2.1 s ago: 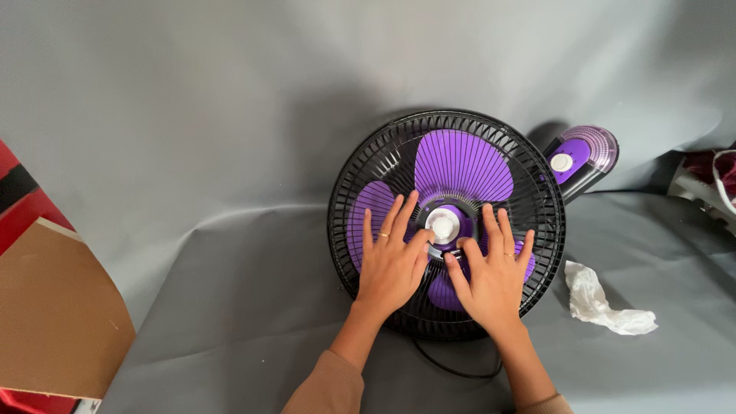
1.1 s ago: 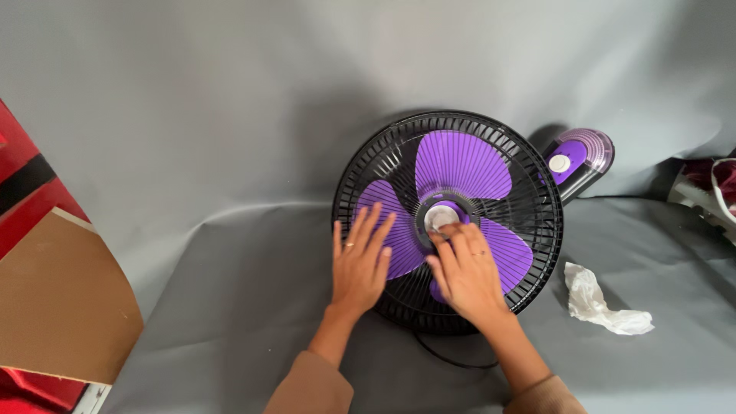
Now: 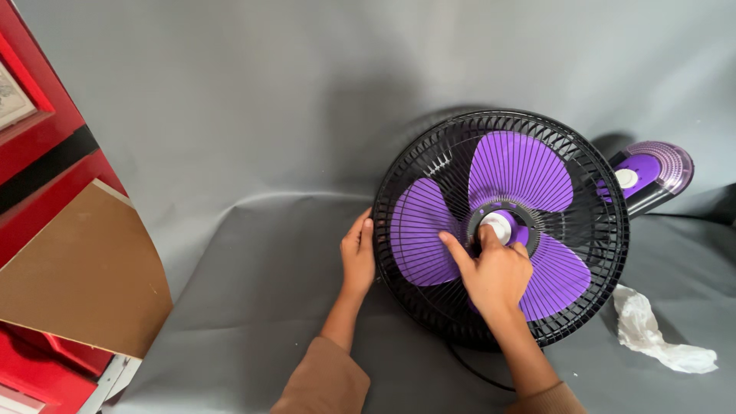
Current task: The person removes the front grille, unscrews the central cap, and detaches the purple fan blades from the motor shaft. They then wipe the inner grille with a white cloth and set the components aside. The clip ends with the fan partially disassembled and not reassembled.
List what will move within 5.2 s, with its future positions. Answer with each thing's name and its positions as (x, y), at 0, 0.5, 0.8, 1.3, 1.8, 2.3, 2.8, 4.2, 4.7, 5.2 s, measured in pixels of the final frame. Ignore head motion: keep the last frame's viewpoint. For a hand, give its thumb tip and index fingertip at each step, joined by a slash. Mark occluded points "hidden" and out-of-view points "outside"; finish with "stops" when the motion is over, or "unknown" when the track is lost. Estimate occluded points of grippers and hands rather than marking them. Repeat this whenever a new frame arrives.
black wire front grille: (501, 228) (499, 230) (500, 229) (501, 232) (502, 238) (502, 231) (479, 242) (365, 227) (219, 270) (272, 291)
left hand: (367, 220)/(374, 207) (420, 135)/(425, 130) (430, 122)/(430, 130) (430, 123)/(429, 138) (480, 111)/(476, 111) (498, 101)/(490, 100) (493, 105)/(490, 103) (224, 265)/(246, 264) (86, 346)/(113, 335) (155, 330)/(172, 330)
right hand: (443, 237)/(479, 245) (446, 239)/(483, 243) (443, 239)/(481, 243) (452, 242)/(483, 247) (542, 229)/(567, 164) (542, 227)/(553, 168) (508, 231)/(500, 173) (387, 218)/(381, 169) (341, 285)/(336, 240) (370, 296)/(334, 259)

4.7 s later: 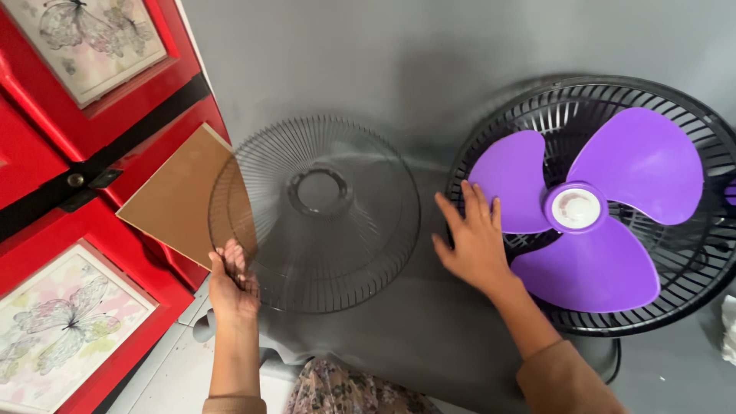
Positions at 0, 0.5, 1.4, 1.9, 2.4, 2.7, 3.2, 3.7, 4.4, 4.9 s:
black wire front grille: (316, 209) (358, 237) (384, 239) stops
left hand: (211, 252)/(231, 247) (260, 251)/(273, 254) (466, 210)/(442, 175) (559, 253)/(569, 191) (554, 255)/(568, 192) (548, 255)/(568, 191) (550, 257)/(567, 193) (548, 255)/(566, 192) (577, 247)/(564, 194) (577, 244)/(561, 192)
right hand: (437, 239)/(440, 194) (463, 255)/(436, 212) (598, 220)/(631, 197) (591, 222)/(610, 198) (593, 223)/(612, 201) (601, 230)/(601, 205) (587, 221)/(605, 205) (599, 232)/(598, 203) (595, 234)/(596, 209) (580, 220)/(610, 202)

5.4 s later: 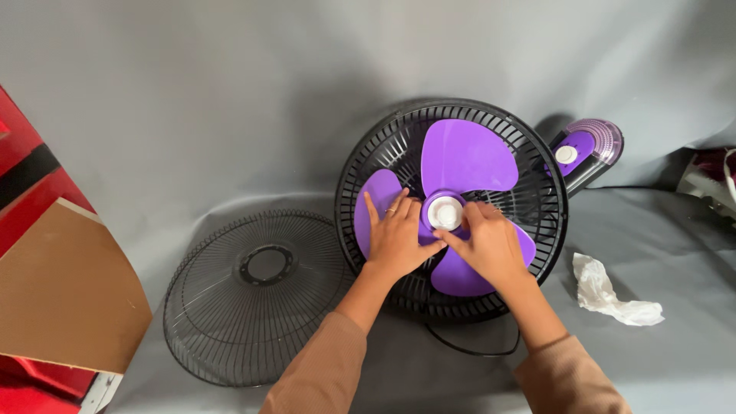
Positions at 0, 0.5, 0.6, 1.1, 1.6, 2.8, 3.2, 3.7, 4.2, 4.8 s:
white round blade cap: (445, 214) (446, 213) (444, 214) (443, 213) (444, 213) (446, 215) (444, 213) (363, 219) (284, 291) (292, 286)
purple three-blade fan propeller: (445, 214) (445, 212) (445, 214) (444, 213) (445, 213) (445, 213) (445, 212) (438, 213) (425, 211) (437, 212)
left hand: (441, 246)/(417, 203) (442, 245)/(418, 203) (444, 245)/(417, 202) (441, 245)/(415, 201) (441, 246)/(416, 202) (439, 248)/(418, 205) (440, 246)/(418, 203) (427, 223)/(419, 209) (432, 240)/(399, 207) (435, 246)/(409, 207)
right hand: (439, 233)/(465, 224) (437, 227)/(464, 221) (445, 238)/(445, 215) (445, 238)/(443, 214) (451, 234)/(448, 211) (439, 240)/(462, 219) (441, 227)/(448, 206) (365, 234)/(359, 202) (278, 300)/(263, 287) (441, 203)/(448, 176)

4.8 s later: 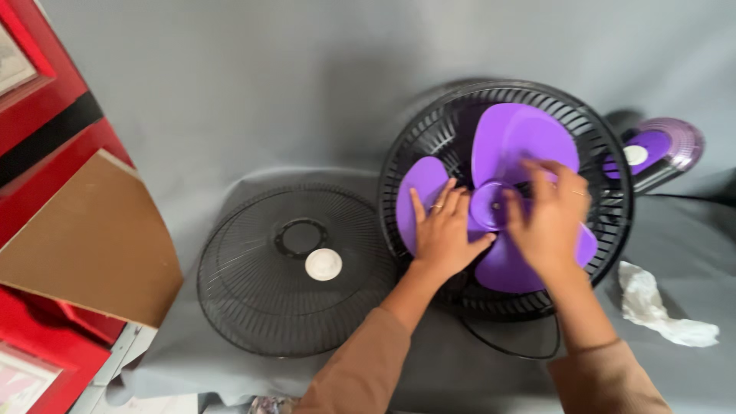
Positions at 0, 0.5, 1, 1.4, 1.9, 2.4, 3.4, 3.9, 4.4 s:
purple three-blade fan propeller: (496, 206) (511, 208) (510, 207) (526, 205) (526, 205) (520, 206) (520, 205) (519, 203) (520, 209)
left hand: (487, 241)/(464, 197) (503, 236)/(498, 184) (548, 251)/(542, 216) (533, 245)/(530, 225) (496, 218)/(499, 199) (511, 231)/(508, 192) (530, 240)/(511, 185) (526, 236)/(528, 198) (515, 240)/(513, 194)
right hand: (508, 197)/(521, 169) (511, 251)/(517, 253) (512, 290)/(512, 294) (546, 209)/(563, 165) (516, 266)/(511, 279) (530, 247)/(544, 205) (548, 283)/(547, 305) (550, 243)/(550, 216) (522, 227)/(536, 186)

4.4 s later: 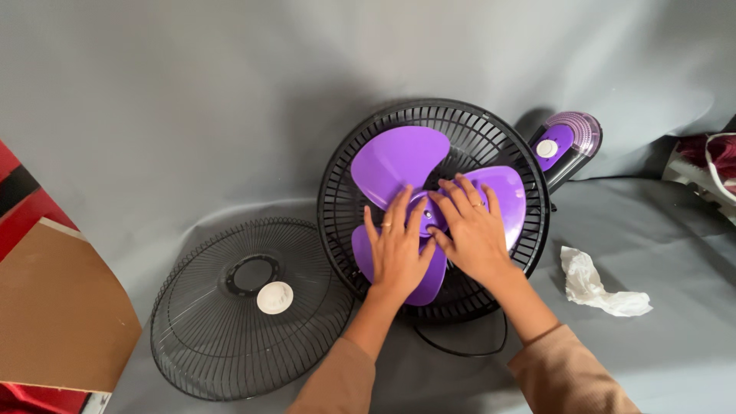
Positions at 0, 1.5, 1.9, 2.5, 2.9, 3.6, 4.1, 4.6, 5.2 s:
left hand: (431, 242)/(420, 201) (436, 217)/(428, 195) (437, 218)/(429, 197) (442, 223)/(435, 189) (438, 224)/(437, 196) (434, 229)/(440, 197) (432, 228)/(406, 165) (384, 256)/(352, 235) (375, 254)/(344, 237)
right hand: (432, 230)/(434, 191) (444, 219)/(456, 203) (446, 220)/(458, 204) (451, 218)/(458, 201) (450, 221)/(462, 206) (509, 199)/(525, 184) (486, 286)/(496, 270) (469, 284)/(466, 297) (526, 245)/(526, 242)

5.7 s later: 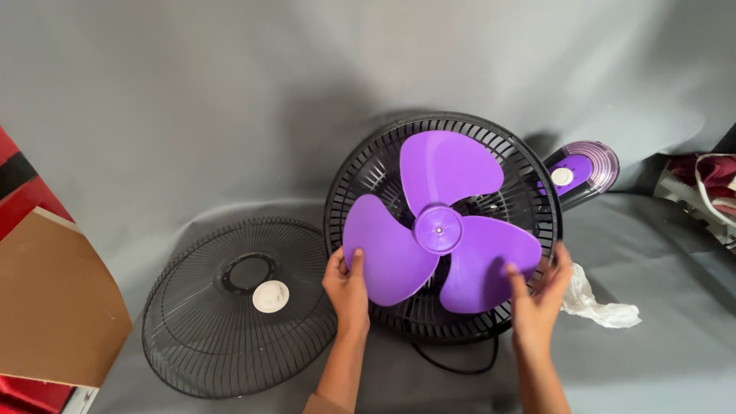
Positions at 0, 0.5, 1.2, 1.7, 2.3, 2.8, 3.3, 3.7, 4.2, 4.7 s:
purple three-blade fan propeller: (438, 229) (439, 228) (444, 233) (446, 237) stops
left hand: (359, 249)/(358, 242) (414, 254)/(406, 244) (373, 255)/(364, 248) (341, 239)/(360, 226) (446, 240)/(426, 232) (446, 240)/(424, 232) (434, 230)/(424, 233) (436, 227)/(424, 220) (405, 241)/(351, 216) (391, 262)/(385, 254)
right hand: (516, 270)/(552, 251) (477, 294)/(464, 307) (524, 285)/(516, 281) (506, 286)/(506, 277) (463, 242)/(459, 249) (460, 247)/(454, 246) (540, 223)/(545, 212) (529, 298)/(527, 294) (451, 318)/(443, 313) (526, 258)/(518, 265)

